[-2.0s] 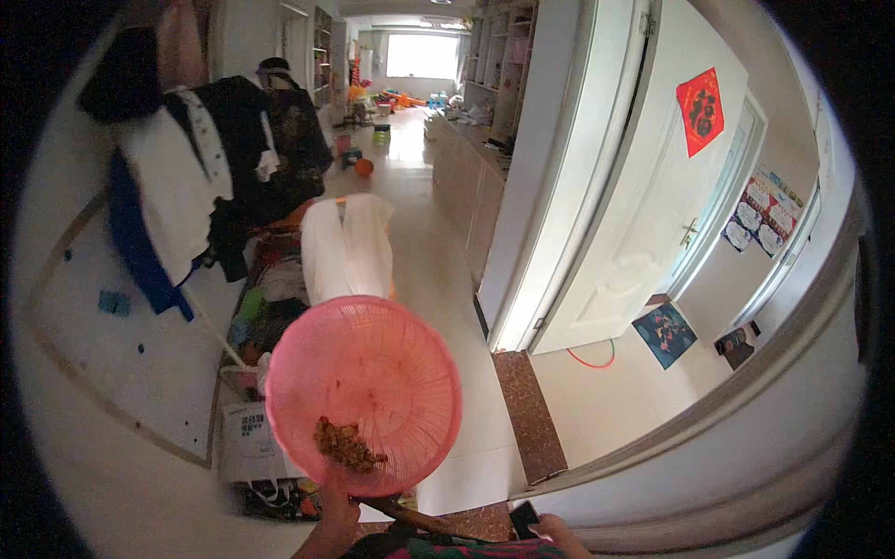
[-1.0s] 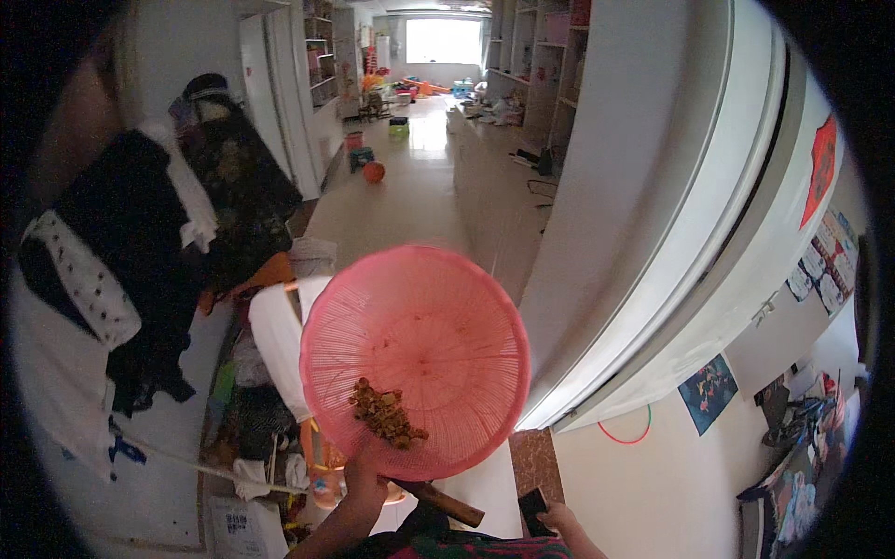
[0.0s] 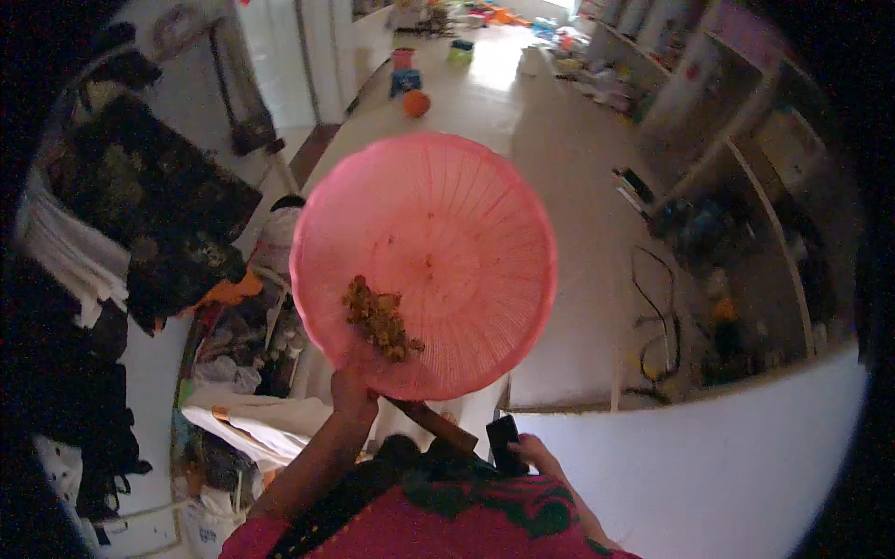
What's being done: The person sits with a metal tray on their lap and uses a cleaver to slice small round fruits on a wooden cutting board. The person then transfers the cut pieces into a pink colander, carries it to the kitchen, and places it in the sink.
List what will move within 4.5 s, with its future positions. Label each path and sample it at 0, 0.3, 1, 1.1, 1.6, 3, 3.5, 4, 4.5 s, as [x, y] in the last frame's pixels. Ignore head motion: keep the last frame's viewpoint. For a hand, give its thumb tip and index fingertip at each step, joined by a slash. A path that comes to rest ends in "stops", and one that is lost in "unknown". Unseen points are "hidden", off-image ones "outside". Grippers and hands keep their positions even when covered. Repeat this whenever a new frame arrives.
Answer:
pink plastic colander: [424, 266] [369, 213] [386, 135] [377, 129] [368, 92] [429, 36] [444, 27] [455, 18] [478, 13]
cleaver with wooden handle: [422, 414] [395, 336] [404, 200] [404, 188] [396, 132] [442, 52] [456, 42] hidden hidden
black smartphone: [506, 444] [498, 357] [487, 213] [485, 198] [478, 142] [505, 89] [519, 85] [505, 44] [526, 63]
pile of brown fruit scraps: [379, 320] [342, 266] [366, 163] [362, 155] [367, 111] [426, 43] [444, 33] [461, 24] [474, 17]
left hand: [356, 347]/[363, 342] [326, 279]/[335, 281] [357, 171]/[361, 178] [356, 159]/[359, 167] [369, 115]/[367, 116] [424, 42]/[426, 46] [442, 31]/[443, 35] [469, 25]/[469, 30] [490, 20]/[491, 25]
right hand: [504, 445]/[512, 445] [500, 358]/[505, 356] [522, 300]/[532, 308] [522, 284]/[532, 292] [482, 159]/[486, 164] [507, 100]/[512, 105] [518, 97]/[523, 102] [506, 54]/[507, 57] [525, 74]/[527, 78]

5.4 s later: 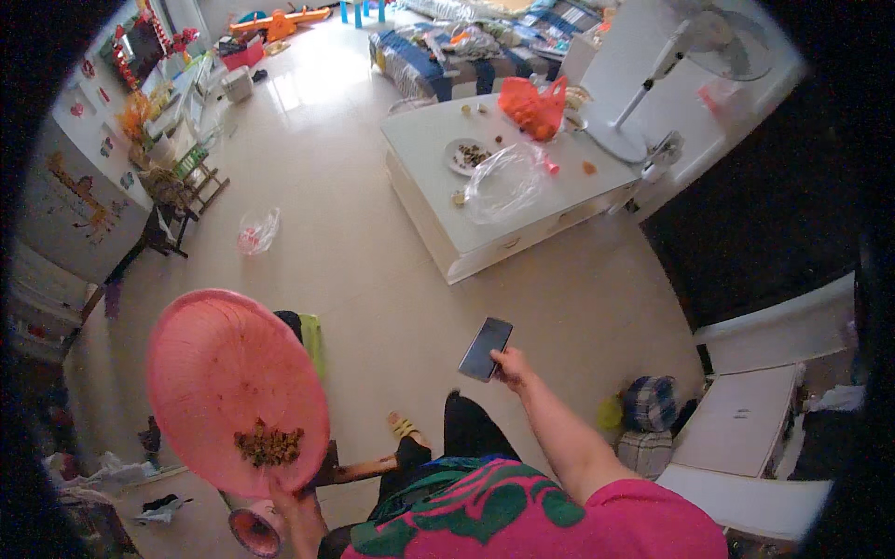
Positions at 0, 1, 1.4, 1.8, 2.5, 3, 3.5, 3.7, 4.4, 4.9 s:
pink plastic colander: [239, 393] [301, 305] [309, 325] [285, 356] [187, 431] [200, 459] [217, 465] [213, 464] [195, 443] [199, 451]
cleaver with wooden handle: [330, 470] [410, 349] [416, 354] [390, 393] [326, 478] [366, 454] stops
black smartphone: [485, 348] [514, 205] [485, 192] hidden hidden hidden hidden hidden hidden hidden
pile of brown fruit scraps: [267, 444] [339, 383] [359, 385] [338, 391] [226, 424] [225, 451] [253, 461] stops
left hand: [266, 465]/[282, 450] [327, 366]/[335, 367] [344, 387]/[349, 383] [332, 417]/[342, 411] [329, 487]/[326, 487] [370, 459]/[365, 461] [373, 447]/[367, 448] [369, 450]/[364, 450] [373, 445]/[367, 446] [370, 453]/[365, 454]
right hand: [493, 343]/[491, 346] [517, 208]/[512, 209] [455, 239]/[452, 243] [353, 331]/[358, 335] [216, 408]/[221, 406] [217, 426]/[203, 423] [223, 434]/[212, 429] [223, 432]/[212, 426] [221, 419]/[215, 416] [216, 427]/[212, 421]

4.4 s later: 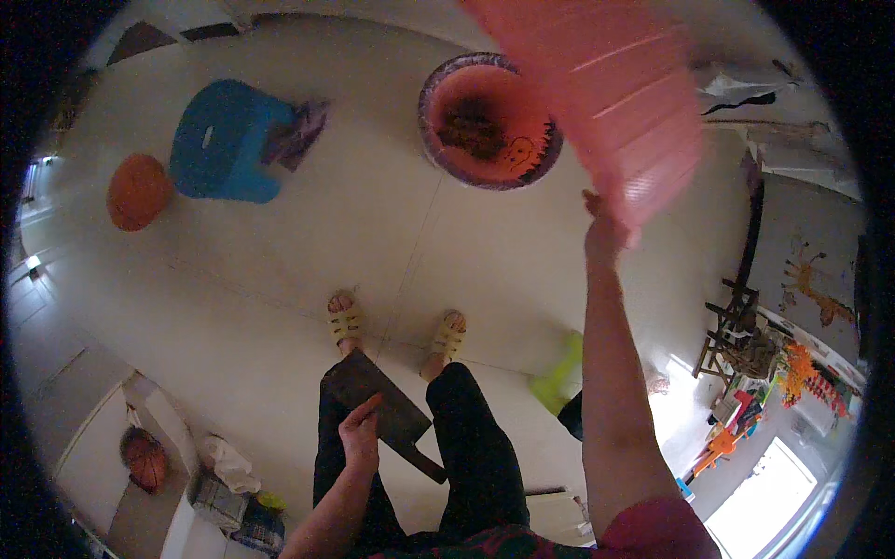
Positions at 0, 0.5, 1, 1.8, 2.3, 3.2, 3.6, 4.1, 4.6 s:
pink plastic colander: [604, 91] [596, 93] [668, 229] [750, 202] [707, 117] [760, 150] [784, 171] [835, 204] [800, 155]
cleaver with wooden handle: [383, 407] [379, 407] [317, 383] outside hidden hidden hidden hidden hidden
left hand: [377, 417]/[379, 399] [369, 413]/[370, 394] [291, 393]/[291, 358] unknown
right hand: [598, 192]/[607, 181] [606, 192]/[611, 179] [628, 367]/[604, 354] [742, 381]/[739, 350] [760, 319]/[751, 283] [742, 361]/[740, 324] [777, 396]/[779, 350] [800, 410]/[806, 353] [799, 389]/[799, 334]

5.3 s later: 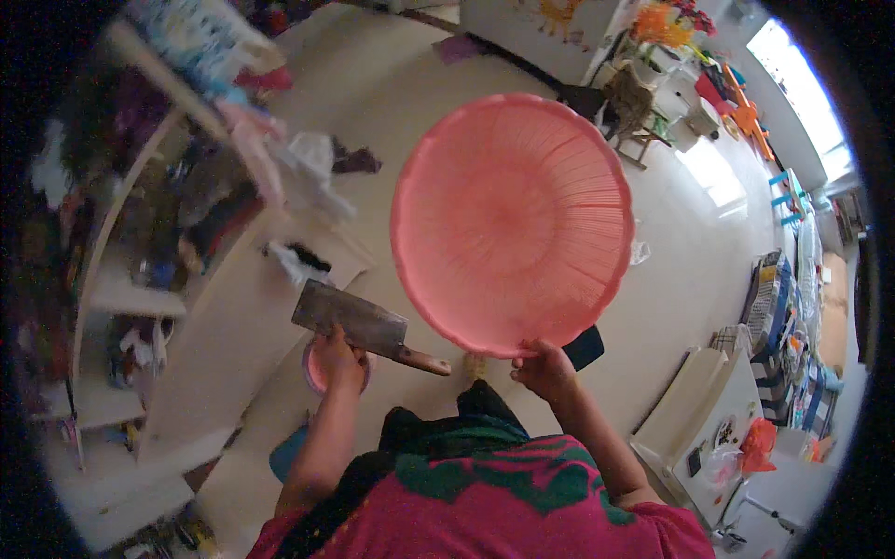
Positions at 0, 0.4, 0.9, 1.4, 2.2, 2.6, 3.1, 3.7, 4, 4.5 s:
pink plastic colander: [512, 225] [521, 151] [520, 84] [481, 56] [455, 27] outside outside outside outside outside
cleaver with wooden handle: [362, 324] [369, 238] [385, 119] [330, 95] [302, 45] [278, 40] [264, 20] [281, 4] [278, 2] outside
left hand: [331, 323]/[324, 317] [343, 233]/[332, 228] [367, 108]/[361, 109] [313, 97]/[309, 103] [290, 44]/[287, 51] [265, 35]/[260, 43] [255, 11]/[250, 17] outside outside outside
right hand: [527, 341]/[518, 345] [532, 258]/[524, 262] [529, 145]/[521, 147] [490, 90]/[491, 92] [449, 39]/[447, 42] [384, 4]/[383, 5] outside/[349, 0] outside outside outside

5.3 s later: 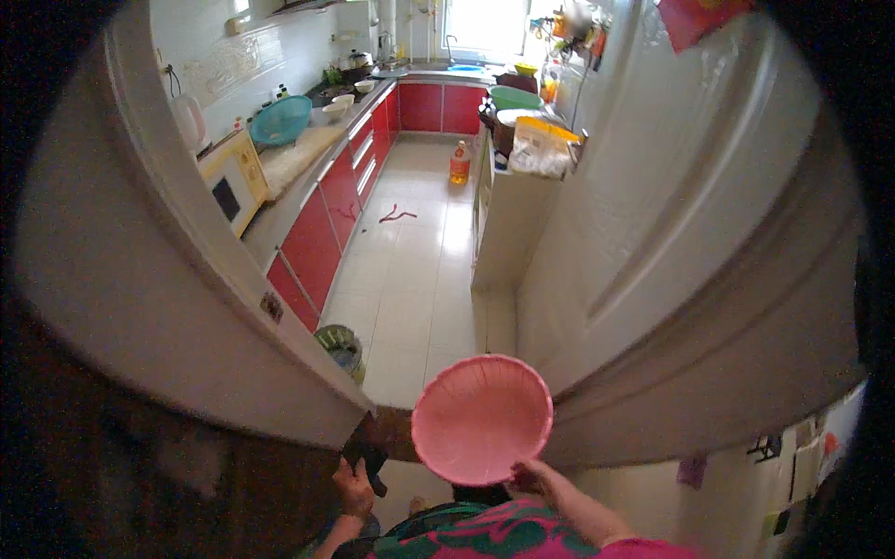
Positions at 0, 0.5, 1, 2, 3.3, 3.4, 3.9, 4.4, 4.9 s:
pink plastic colander: [482, 419] [462, 325] [432, 244] [426, 158] [458, 96] [462, 93] [467, 74] [468, 66] [481, 63]
cleaver with wooden handle: [366, 450] [348, 319] [336, 264] [359, 154] [400, 99] [403, 94] [410, 84] [416, 78] [411, 74]
left hand: [362, 460]/[355, 458] [343, 307]/[345, 313] [334, 243]/[333, 246] [357, 136]/[357, 140] [400, 85]/[401, 85] [403, 80]/[404, 81] [412, 71]/[412, 71] [416, 65]/[416, 67] [412, 63]/[412, 64]
right hand: [517, 460]/[514, 466] [495, 363]/[496, 367] [459, 269]/[458, 274] [440, 170]/[439, 174] [462, 104]/[461, 107] [463, 102]/[462, 104] [469, 84]/[468, 85] [472, 72]/[472, 73] [481, 68]/[480, 70]

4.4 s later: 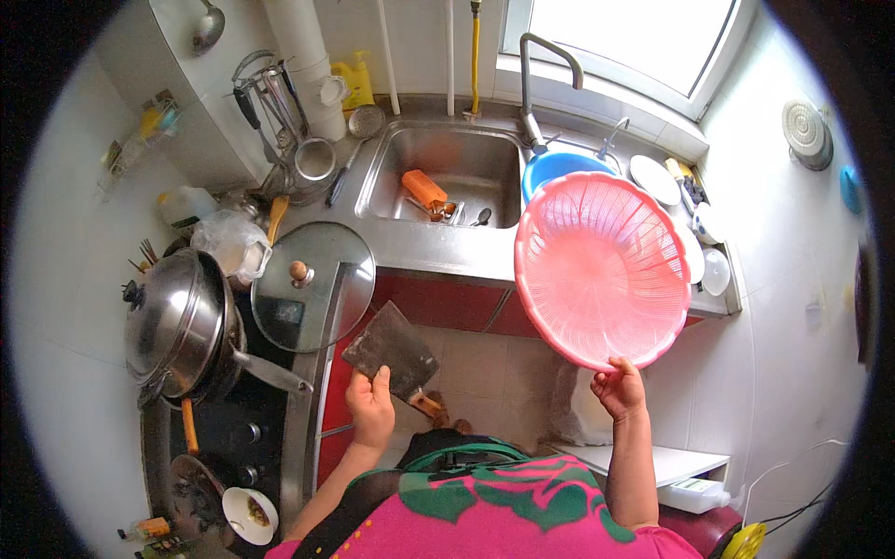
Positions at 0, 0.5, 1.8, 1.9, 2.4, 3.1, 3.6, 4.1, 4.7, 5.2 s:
pink plastic colander: [603, 271] [633, 216] [609, 189] stops
cleaver with wooden handle: [394, 358] [378, 292] [276, 240] [280, 244] [289, 262] [314, 222] stops
small clear adhesive hook: hidden hidden hidden hidden hidden hidden [451, 200] [439, 205] [438, 196] [445, 161]
left hand: [383, 367]/[385, 364] [368, 290]/[369, 293] [259, 236]/[247, 243] [260, 240]/[250, 248] [264, 260]/[266, 258] [338, 195]/[326, 191] [437, 188]/[432, 185] [428, 201]/[431, 203] [426, 198]/[429, 202] [436, 165]/[440, 166]
right hand: [615, 354]/[611, 356] [637, 274]/[629, 277] [590, 240]/[580, 254] [569, 231]/[564, 245] [480, 214]/[480, 220] [461, 243]/[460, 245] [462, 192]/[462, 197] [458, 202]/[456, 207] [443, 198]/[437, 196] [448, 161]/[443, 165]

